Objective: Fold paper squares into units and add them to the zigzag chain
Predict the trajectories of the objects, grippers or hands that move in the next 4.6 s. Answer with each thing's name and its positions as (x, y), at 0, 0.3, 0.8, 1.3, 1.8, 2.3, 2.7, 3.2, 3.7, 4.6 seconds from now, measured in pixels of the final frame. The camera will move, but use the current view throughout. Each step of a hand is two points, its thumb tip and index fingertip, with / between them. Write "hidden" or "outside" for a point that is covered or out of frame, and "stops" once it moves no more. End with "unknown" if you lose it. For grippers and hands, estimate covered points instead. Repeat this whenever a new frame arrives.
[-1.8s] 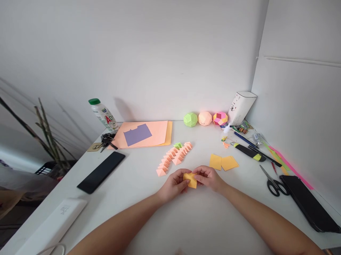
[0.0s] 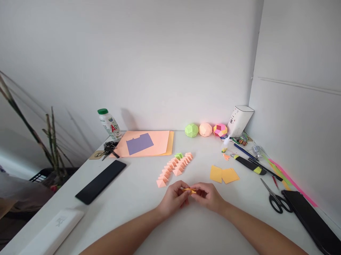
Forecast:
left hand: (192, 189)/(190, 193) (192, 190)/(195, 197) (191, 190)/(194, 197) (191, 190)/(194, 198) (191, 190)/(189, 199) (183, 178)/(183, 193) (187, 181)/(190, 192) (187, 181)/(188, 191) (188, 182)/(188, 192) (187, 183)/(187, 195)
right hand: (193, 194)/(189, 192) (193, 191)/(191, 190) (193, 191)/(192, 193) (194, 191)/(194, 197) (194, 192)/(195, 198) (198, 186)/(197, 190) (196, 192)/(192, 190) (194, 194)/(192, 188) (195, 194)/(193, 188) (193, 200)/(191, 202)

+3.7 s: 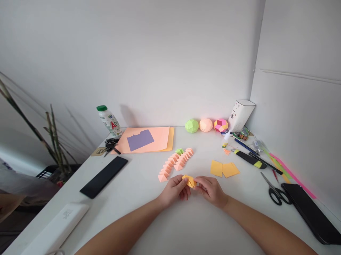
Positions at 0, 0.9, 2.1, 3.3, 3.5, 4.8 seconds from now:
left hand: (188, 177)/(189, 186) (188, 177)/(187, 190) (192, 181)/(192, 191) (194, 187)/(194, 190) (194, 187)/(192, 193) (195, 183)/(187, 188)
right hand: (196, 188)/(193, 183) (193, 194)/(192, 196) (195, 188)/(192, 195) (192, 185)/(195, 187) (193, 186)/(196, 188) (195, 188)/(201, 188)

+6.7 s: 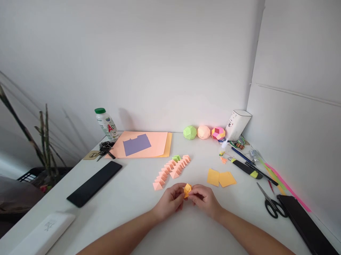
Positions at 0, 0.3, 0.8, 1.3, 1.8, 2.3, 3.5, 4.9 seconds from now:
right hand: (190, 196)/(189, 199) (189, 198)/(189, 200) (192, 198)/(191, 204) (189, 197)/(192, 196) (189, 196)/(192, 199) (190, 197)/(192, 200) (194, 200)/(196, 201) (191, 200)/(189, 202)

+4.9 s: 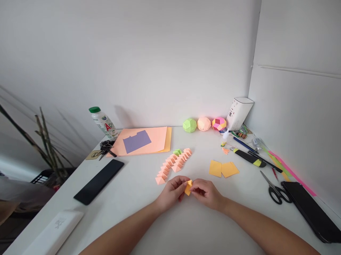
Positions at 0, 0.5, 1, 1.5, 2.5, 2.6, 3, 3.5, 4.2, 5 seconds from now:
left hand: (188, 182)/(190, 183) (189, 185)/(194, 184) (192, 190)/(197, 185) (191, 190)/(195, 182) (189, 192)/(194, 182) (189, 191)/(193, 181) (190, 189)/(192, 180) (186, 183)/(190, 180) (187, 179)/(188, 186) (184, 178)/(184, 173)
right hand: (194, 191)/(192, 194) (193, 191)/(191, 195) (192, 187)/(195, 187) (193, 187)/(196, 184) (195, 191)/(192, 181) (196, 190)/(192, 180) (195, 189)/(191, 181) (194, 189)/(190, 185) (194, 183)/(193, 184) (192, 182)/(195, 187)

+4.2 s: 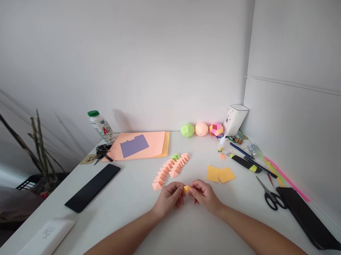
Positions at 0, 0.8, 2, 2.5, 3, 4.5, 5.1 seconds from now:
yellow paper origami unit: (186, 189) (185, 188) (172, 176) stops
left hand: (184, 185)/(185, 192) (181, 184)/(181, 178) (201, 233)/(209, 223) (202, 232)/(208, 223) (203, 227)/(207, 222) (201, 229)/(206, 223) outside/(208, 215)
right hand: (191, 189)/(190, 190) (189, 188)/(192, 193) (177, 176)/(177, 179) (183, 176)/(179, 171) (181, 179)/(178, 169) (184, 169)/(190, 156) (214, 182)/(211, 176)

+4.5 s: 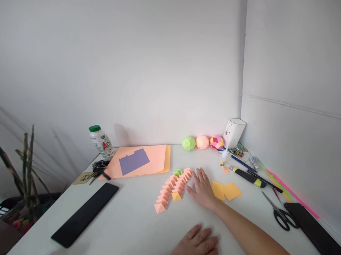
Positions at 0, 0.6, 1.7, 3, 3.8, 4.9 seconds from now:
yellow paper square: (218, 190) (218, 191) (190, 215) (189, 211) (193, 211) (193, 212)
left hand: outside/(215, 251) outside/(218, 242) (188, 202)/(194, 204) (188, 203)/(194, 213) (190, 207)/(196, 218) (193, 211)/(194, 216)
right hand: (187, 187)/(192, 172) (219, 199)/(216, 193) (196, 212)/(198, 218) (200, 213)/(195, 205) (197, 212)/(205, 219) (197, 211)/(196, 208)

